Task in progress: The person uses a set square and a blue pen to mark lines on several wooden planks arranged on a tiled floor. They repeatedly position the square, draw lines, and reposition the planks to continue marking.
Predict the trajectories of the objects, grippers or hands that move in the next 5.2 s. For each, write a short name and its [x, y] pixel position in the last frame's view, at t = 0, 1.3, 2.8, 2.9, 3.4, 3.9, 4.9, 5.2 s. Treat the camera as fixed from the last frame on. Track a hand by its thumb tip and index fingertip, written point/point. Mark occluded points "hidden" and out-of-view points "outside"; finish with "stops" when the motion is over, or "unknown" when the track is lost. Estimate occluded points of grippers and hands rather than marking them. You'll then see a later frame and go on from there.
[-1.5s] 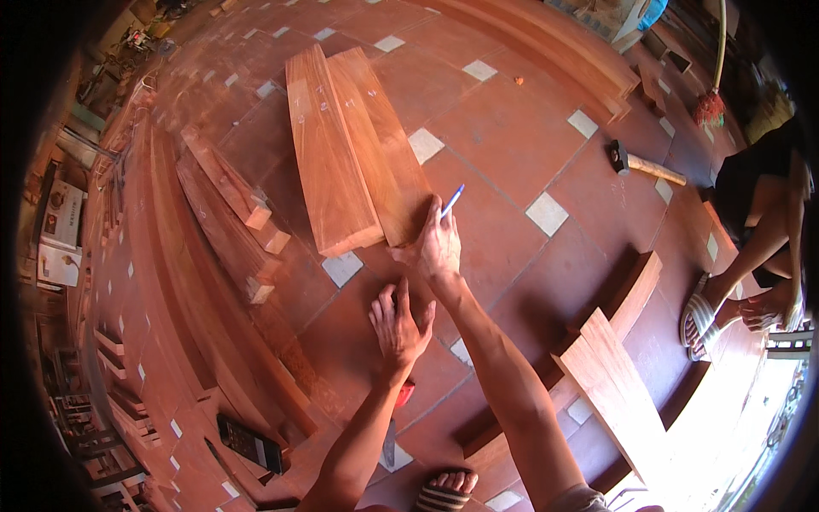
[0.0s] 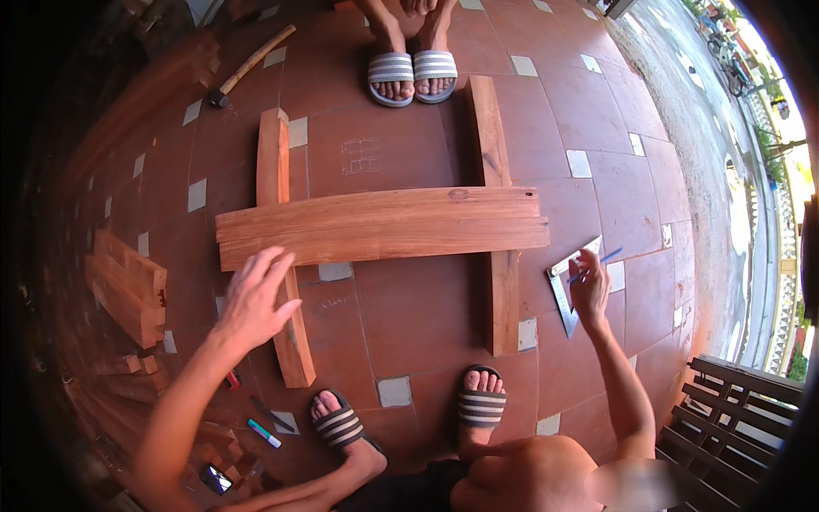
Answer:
blue pen: [596, 264] [600, 314] [407, 285] [418, 285] [437, 280] [436, 269] [426, 255] [444, 247]
metal set square: [572, 282] [587, 284] [343, 321] [349, 321] [358, 310] [362, 306] [361, 301] [362, 292]
reddish wooden plank: [386, 241] [399, 284] [351, 254] stops
left hand: [291, 303]/[286, 252] [358, 312]/[344, 279] [325, 324]/[314, 311] [328, 326]/[320, 313] [326, 312]/[319, 304] [327, 312]/[318, 301] [324, 306]/[318, 297] [326, 297]/[321, 292]
right hand: [569, 263]/[579, 250] [583, 321]/[587, 313] [380, 307]/[381, 294] [391, 305]/[393, 293] [407, 299]/[409, 284] [425, 249]/[404, 251] [405, 264]/[407, 258] [421, 254]/[423, 248]

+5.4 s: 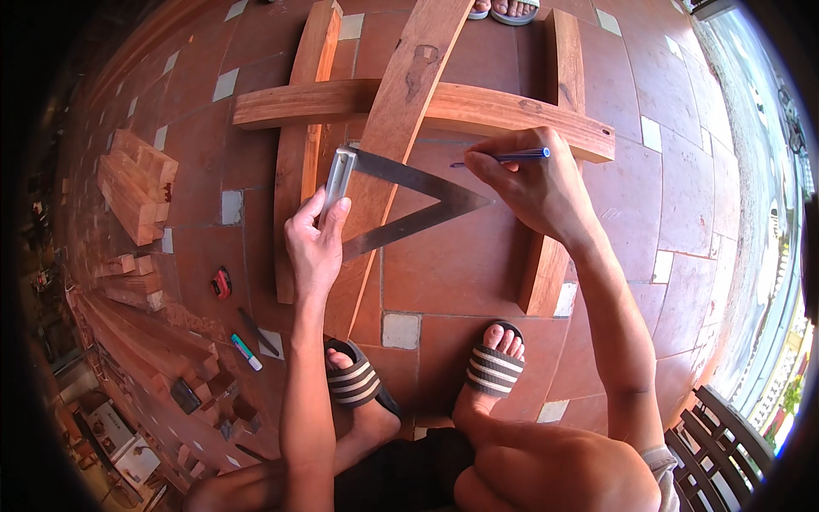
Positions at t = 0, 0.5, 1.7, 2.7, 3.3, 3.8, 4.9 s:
blue pen: [502, 157] [411, 126] [495, 308] [558, 310] [552, 273] [563, 286] [601, 232]
metal set square: [389, 201] [385, 200] [420, 316] [500, 275] [510, 225] [516, 225] [516, 231]
reddish wooden plank: [392, 125] [392, 125] [404, 83] [427, 217] [457, 213] stops
left hand: [344, 196]/[339, 192] [347, 199]/[341, 193] [407, 193]/[345, 159] [362, 267]/[375, 215] [497, 206]/[500, 174] [503, 197]/[501, 171] [507, 198]/[507, 171]
right hand: [472, 158]/[475, 154] [390, 138]/[389, 128] [471, 296]/[481, 314] [549, 288]/[540, 300] [547, 255]/[538, 254] [558, 270]/[556, 265] [595, 216]/[585, 209]

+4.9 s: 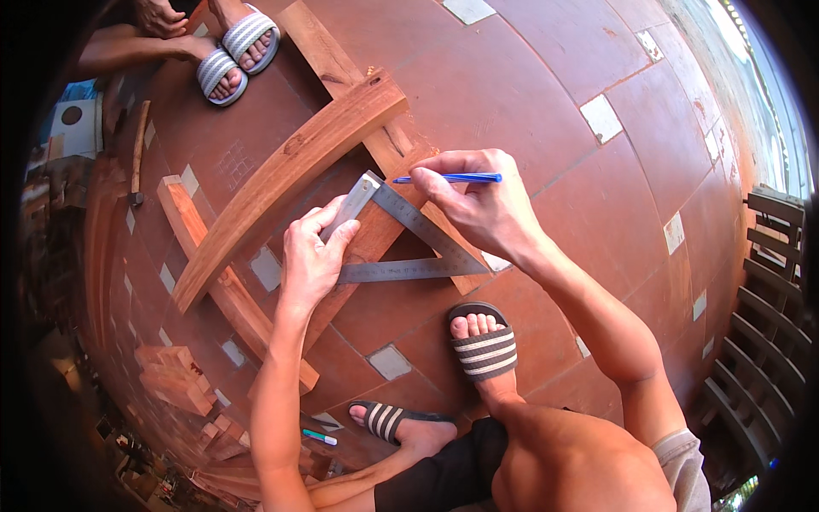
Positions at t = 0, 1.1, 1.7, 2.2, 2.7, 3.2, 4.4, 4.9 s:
blue pen: [448, 178] [513, 201] [506, 180] [457, 174] [524, 192] [527, 186] [460, 152] [486, 225]
metal set square: [392, 236] [402, 223] [406, 220] [404, 220] [411, 211] [412, 211] [412, 209] [401, 215]
left hand: [354, 222]/[344, 195] [363, 206]/[351, 181] [367, 204]/[357, 177] [366, 205]/[356, 178] [372, 194]/[361, 169] [374, 195]/[362, 168] [376, 194]/[366, 168] [369, 208]/[359, 178]
right hand: [419, 176]/[415, 172] [489, 199]/[488, 200] [478, 173]/[478, 178] [435, 178]/[430, 170] [502, 190]/[499, 190] [504, 183]/[501, 185] [437, 152]/[433, 147] [463, 207]/[477, 216]

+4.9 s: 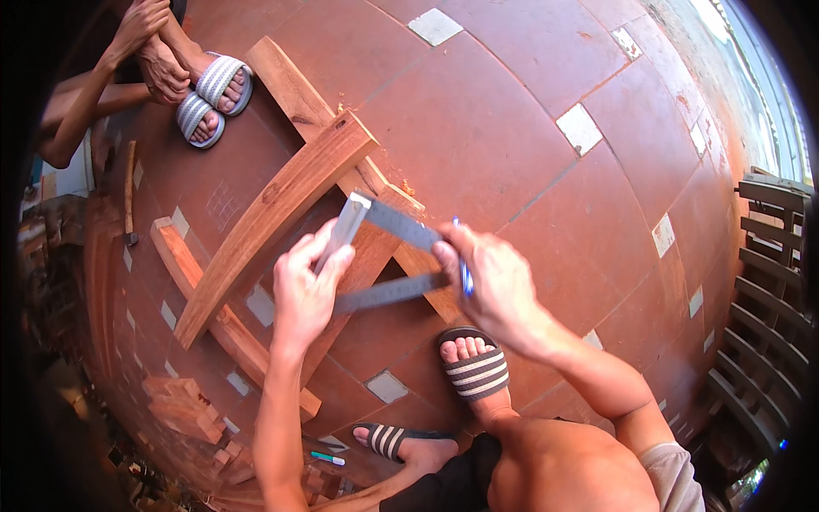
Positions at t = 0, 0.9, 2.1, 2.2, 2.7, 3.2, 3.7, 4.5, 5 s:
blue pen: [462, 260] [415, 282] [434, 272] [443, 264] [398, 216] [417, 242] [490, 216] [433, 174] [442, 171]
metal set square: [379, 256] [343, 292] [357, 271] [359, 270] [364, 270] [364, 269] [379, 246] stops
left hand: [349, 250]/[337, 220] [297, 291]/[293, 264] [329, 262]/[314, 237] [328, 262]/[314, 237] [330, 263]/[319, 237] [328, 262]/[316, 237] [339, 234]/[328, 210] stops
right hand: [438, 245]/[453, 250] [391, 277]/[396, 274] [411, 275]/[415, 255] [420, 267]/[421, 241] [371, 217]/[369, 211] [397, 244]/[394, 239] [467, 215]/[465, 212] [407, 172]/[405, 169] [412, 170]/[411, 169]

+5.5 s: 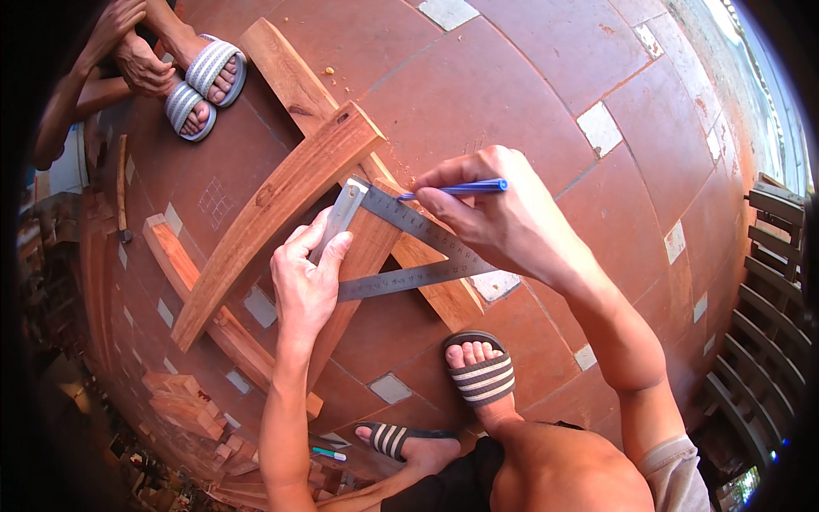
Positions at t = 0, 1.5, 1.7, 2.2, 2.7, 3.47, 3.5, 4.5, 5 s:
blue pen: [453, 189] [356, 304] [374, 336] [464, 292] [440, 305] [436, 308] [436, 307] [474, 271] [473, 272]
metal set square: [386, 243] [190, 356] [244, 343] [357, 303] [365, 296] [365, 298] [365, 298] [387, 278] [385, 277]
reddish wooden plank: [354, 269] [351, 336] stops
left hand: [346, 235]/[331, 208] [184, 406]/[185, 366] [285, 403]/[270, 373] [395, 355]/[390, 329] [399, 354]/[397, 329] [399, 356]/[397, 332] [399, 357]/[396, 332] [422, 336]/[422, 304] [423, 335]/[420, 304]
right hand: [427, 197]/[427, 192] [375, 316]/[355, 310] [374, 361]/[359, 340] [460, 300]/[448, 254] [409, 299]/[410, 289] [410, 302]/[407, 290] [410, 303]/[407, 292] [438, 265]/[442, 257] [437, 267]/[440, 257]

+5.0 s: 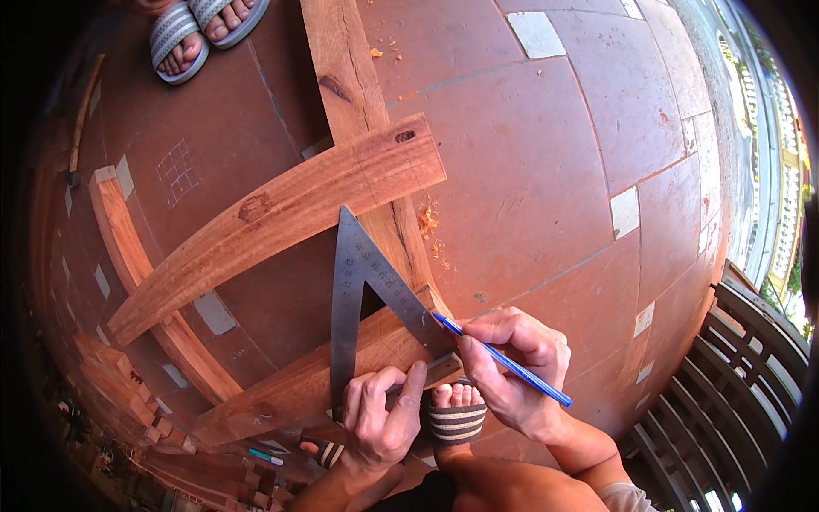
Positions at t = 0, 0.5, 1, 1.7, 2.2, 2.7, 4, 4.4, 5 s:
blue pen: [502, 358] [511, 375] [526, 376] [539, 342] [506, 319] [539, 341] [532, 361] [627, 333] [558, 382]
metal set square: [379, 320] [377, 318] [297, 372] [343, 344] [353, 357] [360, 357] [364, 359] [533, 419] [482, 360]
left hand: [410, 387]/[421, 363] [410, 381]/[421, 356] [290, 438]/[264, 390] [368, 382]/[372, 367] [410, 395]/[410, 381] [418, 396]/[431, 380] [420, 392]/[428, 378] [539, 477]/[561, 465] [342, 394]/[304, 339]
right hand: [462, 342]/[468, 334] [475, 360]/[480, 354] [504, 359]/[493, 348] [512, 326]/[506, 309] [480, 307]/[458, 292] [539, 320]/[498, 309] [506, 361]/[508, 351] [562, 384]/[595, 346] [498, 375]/[513, 362]

